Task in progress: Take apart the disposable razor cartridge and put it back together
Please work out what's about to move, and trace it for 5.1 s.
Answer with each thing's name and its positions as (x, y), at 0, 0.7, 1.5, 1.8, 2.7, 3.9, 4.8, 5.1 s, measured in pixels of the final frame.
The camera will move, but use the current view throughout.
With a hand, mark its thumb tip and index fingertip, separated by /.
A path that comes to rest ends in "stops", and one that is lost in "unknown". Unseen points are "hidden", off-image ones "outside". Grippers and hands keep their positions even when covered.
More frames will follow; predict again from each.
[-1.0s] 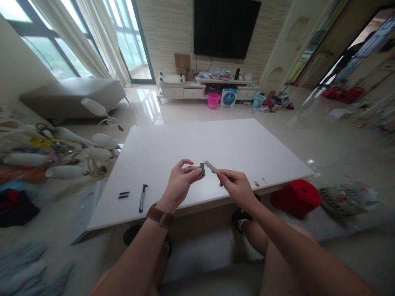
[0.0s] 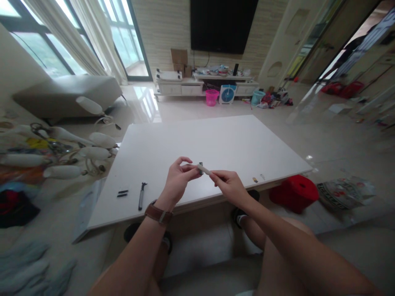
green and black razor cartridge: (201, 168) (199, 164) (199, 166) (202, 168) (204, 170) (206, 172) (184, 159) (172, 160)
small white cleaning brush: (207, 172) (213, 167) (207, 171) (212, 168) (213, 167) (214, 168) (216, 170) (206, 187)
left hand: (202, 168)/(191, 163) (199, 165)/(188, 161) (200, 166)/(189, 162) (203, 168)/(192, 164) (205, 169)/(194, 165) (206, 171)/(195, 167) (182, 160)/(173, 160) (172, 160)/(162, 161)
right hand: (211, 175)/(207, 179) (215, 171)/(211, 173) (212, 174)/(208, 177) (214, 171)/(210, 173) (215, 172)/(212, 175) (216, 173)/(213, 177) (220, 173)/(220, 173) (210, 188)/(211, 191)

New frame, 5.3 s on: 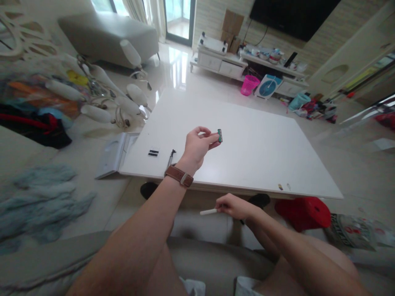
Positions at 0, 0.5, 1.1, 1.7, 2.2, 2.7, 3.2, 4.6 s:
green and black razor cartridge: (220, 136) (231, 138) (233, 141) (234, 141) (238, 145) (235, 142) (236, 143) (223, 132)
small white cleaning brush: (210, 211) (204, 200) (215, 205) (255, 185) (232, 183) (244, 175) (232, 173) (195, 192)
left hand: (219, 135)/(209, 133) (230, 137)/(220, 135) (232, 140)/(223, 138) (233, 141)/(225, 139) (237, 145)/(229, 142) (235, 142)/(227, 140) (236, 142)/(226, 141) (224, 133)/(212, 131)
right hand: (220, 210)/(219, 212) (215, 201)/(215, 201) (223, 205)/(223, 208) (255, 181)/(262, 189) (232, 183)/(235, 186) (246, 173)/(246, 178) (236, 174)/(235, 179) (207, 195)/(197, 193)

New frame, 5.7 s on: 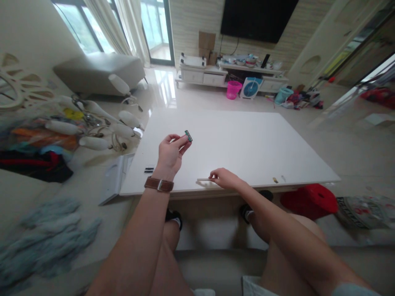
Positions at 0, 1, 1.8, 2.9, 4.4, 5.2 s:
green and black razor cartridge: (188, 136) (213, 149) (224, 155) stops
small white cleaning brush: (206, 179) (229, 150) (228, 152) (227, 152) (226, 155) (223, 157)
left hand: (188, 137)/(179, 138) (215, 149)/(204, 149) (226, 154)/(215, 153) (226, 155)/(215, 153) (225, 155)/(221, 149) (228, 157)/(224, 152)
right hand: (211, 179)/(209, 179) (233, 153)/(236, 160) (233, 155)/(230, 163) (231, 156)/(227, 163) (229, 158)/(225, 165) (228, 159)/(224, 167)

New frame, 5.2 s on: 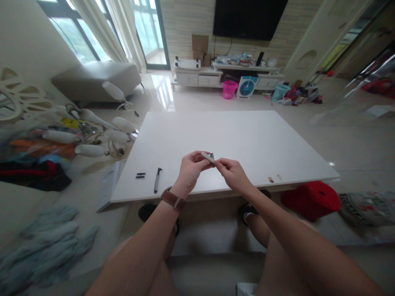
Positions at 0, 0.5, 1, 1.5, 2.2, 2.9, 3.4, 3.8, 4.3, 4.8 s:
green and black razor cartridge: (212, 157) (209, 159) (206, 155) (205, 157) (206, 159) (206, 158) (204, 154) stops
small white cleaning brush: (210, 160) (214, 156) (214, 156) (213, 158) (213, 159) (213, 158) (211, 159) (218, 155) (210, 161) (212, 158)
left hand: (214, 160)/(210, 155) (209, 156)/(205, 152) (207, 154)/(201, 151) (207, 155)/(201, 152) (207, 157)/(202, 153) (206, 155)/(200, 152) (205, 154)/(198, 152) stops

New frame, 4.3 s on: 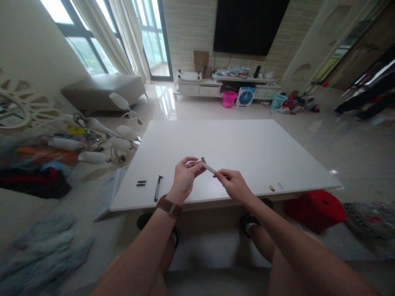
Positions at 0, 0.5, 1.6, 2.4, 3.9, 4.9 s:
green and black razor cartridge: (204, 162) (204, 159) (204, 161) (207, 165) (212, 165) (211, 166)
small white cleaning brush: (211, 169) (213, 166) (219, 163) (214, 167) (219, 163) (219, 163)
left hand: (205, 161)/(197, 160) (204, 161)/(196, 159) (204, 161)/(195, 159) (208, 164)/(198, 161) (214, 165)/(203, 162) (213, 166)/(202, 162)

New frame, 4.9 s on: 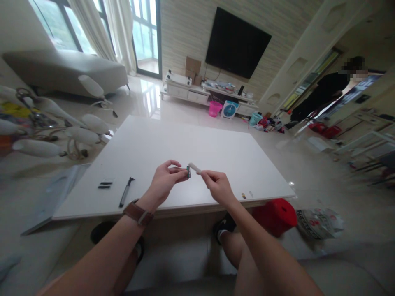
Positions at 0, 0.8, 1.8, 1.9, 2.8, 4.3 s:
small white cleaning brush: (197, 169) (195, 173) (192, 174) stops

